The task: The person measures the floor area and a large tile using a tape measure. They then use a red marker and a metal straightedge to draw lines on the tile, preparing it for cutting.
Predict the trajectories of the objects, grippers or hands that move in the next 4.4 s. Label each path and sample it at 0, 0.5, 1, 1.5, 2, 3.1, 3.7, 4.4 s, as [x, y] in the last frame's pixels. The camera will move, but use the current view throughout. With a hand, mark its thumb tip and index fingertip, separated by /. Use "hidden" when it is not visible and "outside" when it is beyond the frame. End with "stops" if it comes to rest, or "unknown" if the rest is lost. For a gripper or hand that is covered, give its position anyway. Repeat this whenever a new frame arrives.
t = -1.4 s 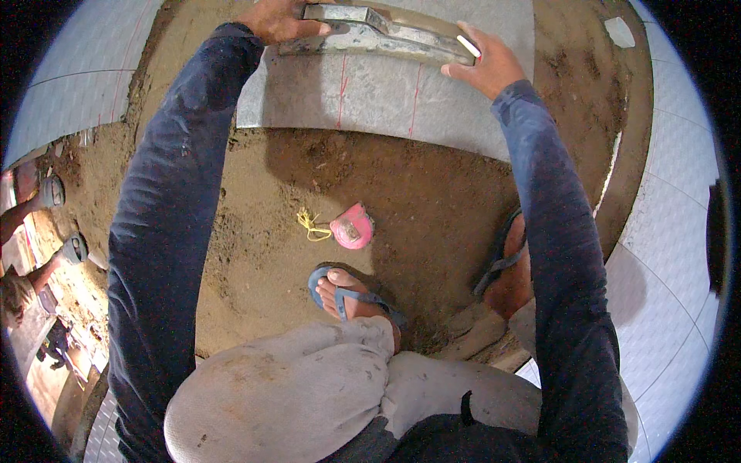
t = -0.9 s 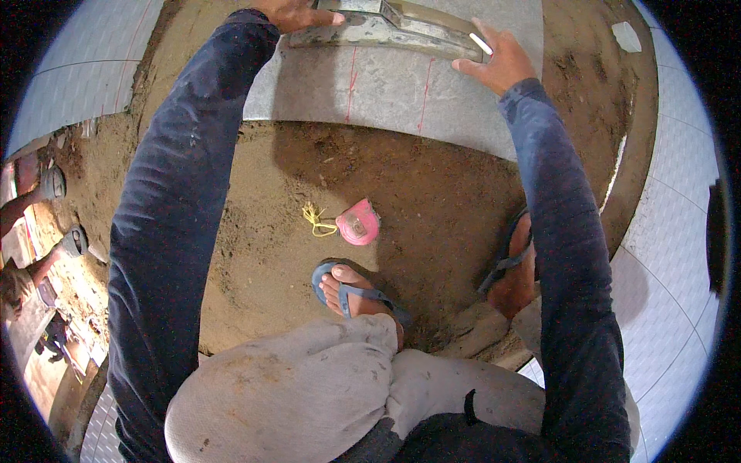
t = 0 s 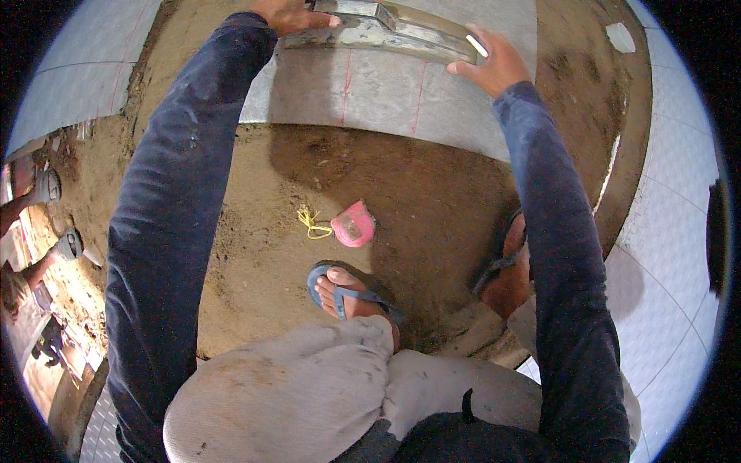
metal finishing trowel: [380, 30] [380, 28] [382, 29] [383, 26] [378, 26] [374, 27] outside [233, 231]
red and white marker: [477, 46] [477, 45] [478, 47] [504, 59] [402, 46] [463, 60] [416, 98] [581, 142]
left hand: [331, 20]/[342, 1] [330, 18]/outside [335, 19]/outside [340, 19]/outside [337, 20]/[350, 2] [334, 18]/outside [275, 4]/outside [186, 250]/[181, 221]
right hand: [453, 65]/[469, 24] [452, 66]/[473, 28] [452, 68]/[473, 30] [467, 35]/[468, 27] [380, 41]/[386, 44] [451, 54]/[451, 54] [407, 93]/[408, 91] [561, 122]/[557, 128]

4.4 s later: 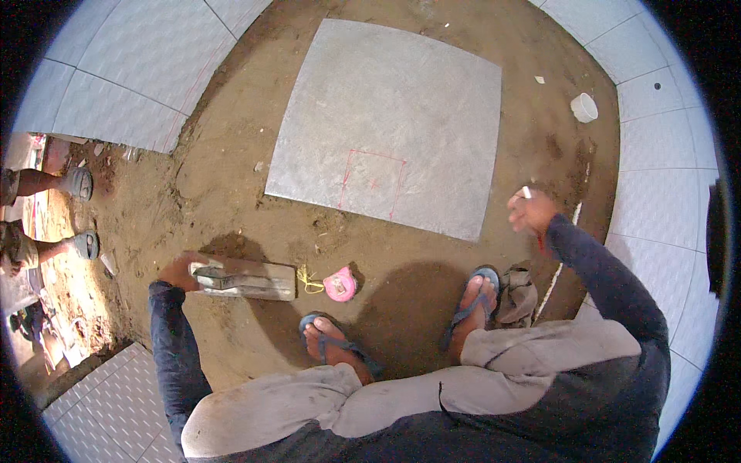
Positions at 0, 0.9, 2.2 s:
red and white marker: [533, 213] [493, 175] hidden
left hand: [201, 285]/[201, 261] [257, 157]/[254, 173] [237, 176]/[248, 187]
right hand: [513, 200]/[512, 205] [480, 168]/[489, 182] [522, 124]/[526, 129]

